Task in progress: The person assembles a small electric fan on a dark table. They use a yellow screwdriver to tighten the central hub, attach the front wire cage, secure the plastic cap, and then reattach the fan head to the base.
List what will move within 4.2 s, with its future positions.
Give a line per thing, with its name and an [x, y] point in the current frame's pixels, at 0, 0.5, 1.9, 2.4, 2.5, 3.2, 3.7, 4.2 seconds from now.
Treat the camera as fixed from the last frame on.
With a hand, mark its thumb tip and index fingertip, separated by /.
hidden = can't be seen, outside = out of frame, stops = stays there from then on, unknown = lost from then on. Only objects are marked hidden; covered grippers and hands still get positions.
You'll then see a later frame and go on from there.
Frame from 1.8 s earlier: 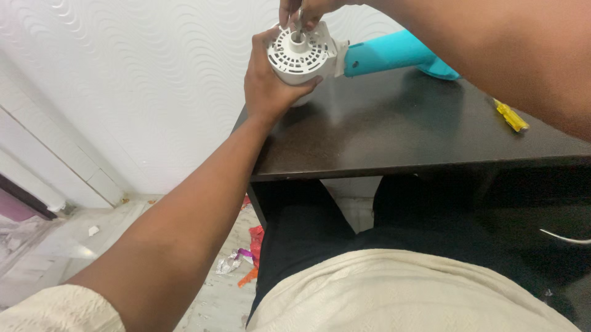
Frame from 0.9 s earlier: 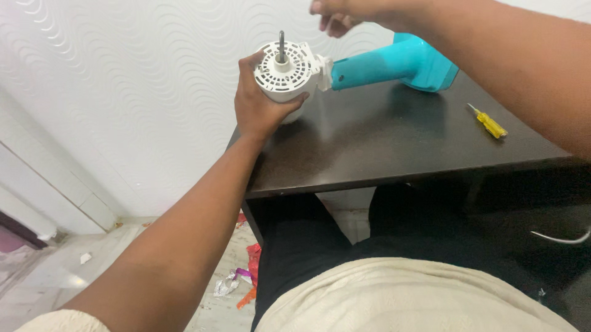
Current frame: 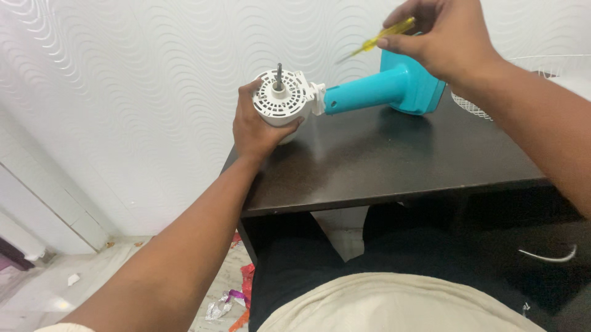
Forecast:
yellow screwdriver: [379, 39] [304, 52] [291, 51] [291, 52] [290, 53] [282, 39] [287, 43] [302, 38]
right hand: [384, 46]/[388, 28] [312, 44]/[313, 34] [299, 39]/[297, 31] [299, 41]/[296, 33] [298, 40]/[296, 34] [283, 34]/[281, 21] [291, 35]/[294, 21] [299, 49]/[296, 42]

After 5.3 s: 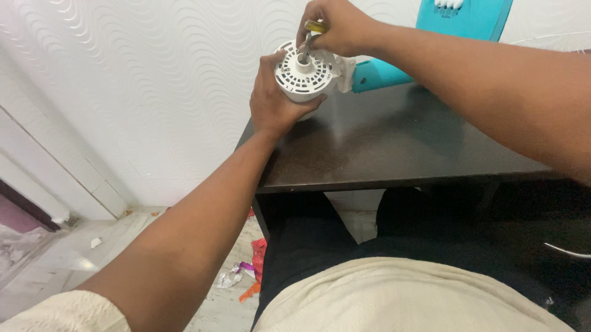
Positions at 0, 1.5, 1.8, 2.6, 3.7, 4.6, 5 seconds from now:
yellow screwdriver: [316, 27] [302, 25] [306, 29] [308, 35] [308, 3] [305, 13] [317, 22]
right hand: [308, 49]/[304, 40] [305, 44]/[303, 41] [305, 46]/[302, 44] [307, 51]/[302, 41] outside [300, 7]/outside [302, 10]/[336, 2]

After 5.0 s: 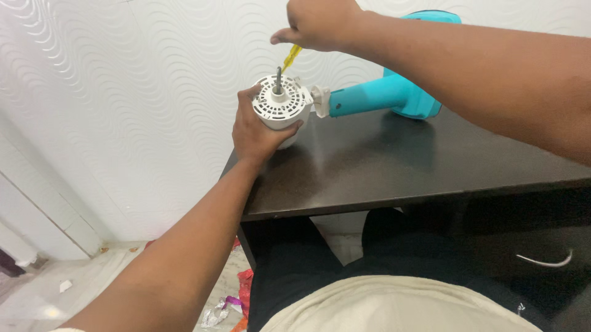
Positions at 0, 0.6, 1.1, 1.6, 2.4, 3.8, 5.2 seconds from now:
teal fan body with white motor: [356, 97] [353, 97] [348, 95] [346, 99] [338, 91] [340, 88] [340, 86]
yellow screwdriver: [292, 55] [413, 96] [455, 40] [460, 43] [452, 48] [522, 83] [543, 73]
left hand: [302, 125]/[260, 89] [300, 122]/[256, 87] [295, 116]/[254, 81] [286, 105]/[249, 76] [282, 95]/[243, 79] [276, 98]/[236, 80] [277, 96]/[237, 76]
right hand: [277, 45]/[308, 38] [402, 54]/[402, 65] [420, 58]/[450, 44] [428, 56]/[457, 40] [421, 57]/[447, 55] [511, 101]/[501, 91] [512, 100]/[542, 83]

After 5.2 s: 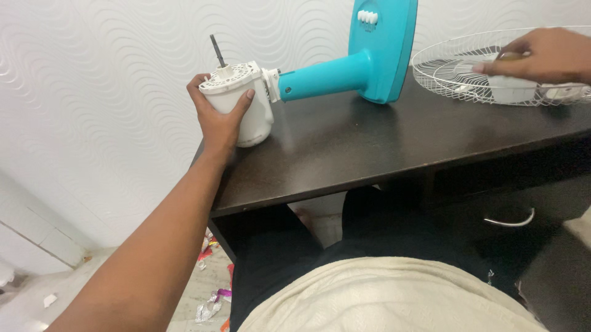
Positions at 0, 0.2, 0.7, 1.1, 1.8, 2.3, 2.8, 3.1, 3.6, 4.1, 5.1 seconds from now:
yellow screwdriver: [511, 56] [506, 68] [495, 97] [498, 98] hidden hidden [267, 25] [284, 50] [303, 49] [284, 22] [291, 15]
white wire fan cage: [503, 70] [502, 67] [503, 67] [505, 65] hidden hidden [188, 30] [197, 49] [202, 54] [201, 40] [187, 34]
translucent fan blade: [506, 77] [506, 77] [506, 77] [514, 61] hidden hidden [197, 11] [206, 29] [203, 32] [207, 27] [196, 17]
small white plastic clip: [464, 89] [464, 89] [464, 89] [467, 89] hidden hidden [200, 47] [212, 69] [226, 71] [207, 54] [204, 44]
left hand: [250, 94]/[208, 76] [251, 93]/[207, 74] [253, 95]/[209, 75] [254, 94]/[210, 74] [258, 96]/[215, 77] stops
right hand: [483, 84]/[511, 66] [482, 114]/[497, 81] [487, 113]/[491, 94] [493, 112]/[496, 91] [519, 16]/[528, 5] outside [267, 48]/[247, 25] [276, 74]/[277, 63] [294, 77]/[290, 64] [268, 59]/[260, 18] [292, 49]/[276, 27]

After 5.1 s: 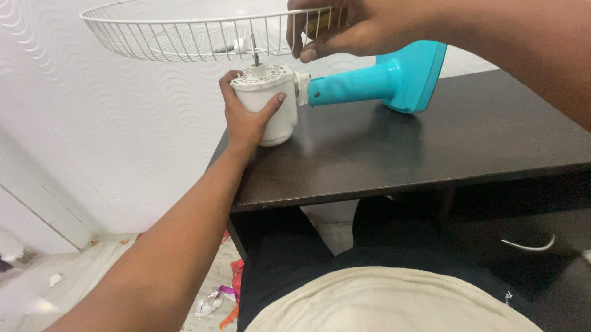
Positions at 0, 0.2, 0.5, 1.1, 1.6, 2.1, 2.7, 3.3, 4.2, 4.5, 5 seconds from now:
yellow screwdriver: [322, 20] [324, 32] [323, 55] [302, 44] [285, 68] [425, 91] [524, 108] [405, 48] [347, 90] [348, 48] [505, 86]
white wire fan cage: [217, 31] [223, 46] [237, 65] [263, 81] stops
translucent fan blade: [249, 18] [249, 30] [262, 54] [277, 74] [274, 75] [451, 96] [515, 104] [518, 114] stops
round white plastic cap: hidden hidden hidden [353, 106] [353, 106] [353, 106] [353, 106] [353, 106] [352, 109] [353, 77] [491, 111]
small white plastic clip: [241, 43] [243, 59] [253, 82] [294, 143] stops
left hand: [282, 95]/[240, 73] [283, 96]/[240, 73] [285, 98]/[241, 77] [284, 101]/[250, 79] [287, 104]/[245, 76] [286, 108]/[231, 82] [283, 108]/[228, 83] [286, 108]/[234, 83] [288, 109]/[237, 83] [288, 108]/[235, 83] [281, 107]/[227, 82]
right hand: [320, 54]/[305, 31] [320, 60]/[299, 28] [310, 89]/[309, 71] [282, 86]/[287, 53] [277, 92]/[272, 50] [428, 37]/[447, 4] [505, 118]/[528, 93] [380, 71]/[389, 59] [348, 128]/[337, 100] [339, 78]/[341, 61] [473, 98]/[488, 98]

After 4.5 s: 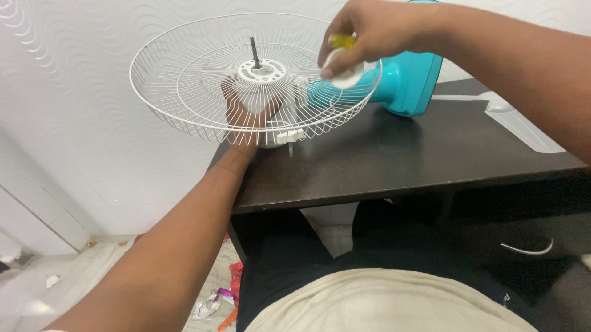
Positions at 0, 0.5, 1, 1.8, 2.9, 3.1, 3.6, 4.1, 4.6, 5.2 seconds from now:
teal fan body with white motor: [336, 91] [333, 85] [334, 88] [342, 99] [335, 89] [333, 92] [330, 93] [332, 97] [337, 109] [332, 118]
yellow screwdriver: [342, 41] [498, 81] [486, 32] [292, 97] [466, 59] [355, 126] [360, 64] [390, 45] [388, 82] [391, 67]
white wire fan cage: [259, 76] [259, 76] [259, 76] [259, 76] [259, 76] [256, 76] [247, 79] [251, 82] [253, 93] [236, 93]
round white plastic cap: [344, 69] [483, 105] [460, 123] stops
small white plastic clip: [290, 136] [290, 136] [290, 136] [278, 128] [478, 124] stops
left hand: [282, 103]/[228, 76] [274, 101]/[220, 75] [277, 101]/[224, 75] [276, 101]/[226, 75] [276, 105]/[223, 79] [278, 105]/[226, 81] [261, 115]/[268, 98] [273, 113]/[232, 95] [270, 131]/[222, 106] [257, 137]/[219, 108]
right hand: [333, 71]/[335, 54] [466, 93]/[481, 93] [448, 39]/[462, 41] [288, 120]/[283, 109] [428, 82]/[437, 64] [343, 138]/[329, 109] [351, 87]/[343, 70] [370, 85]/[361, 51] [369, 104]/[360, 92] [362, 95]/[350, 87]

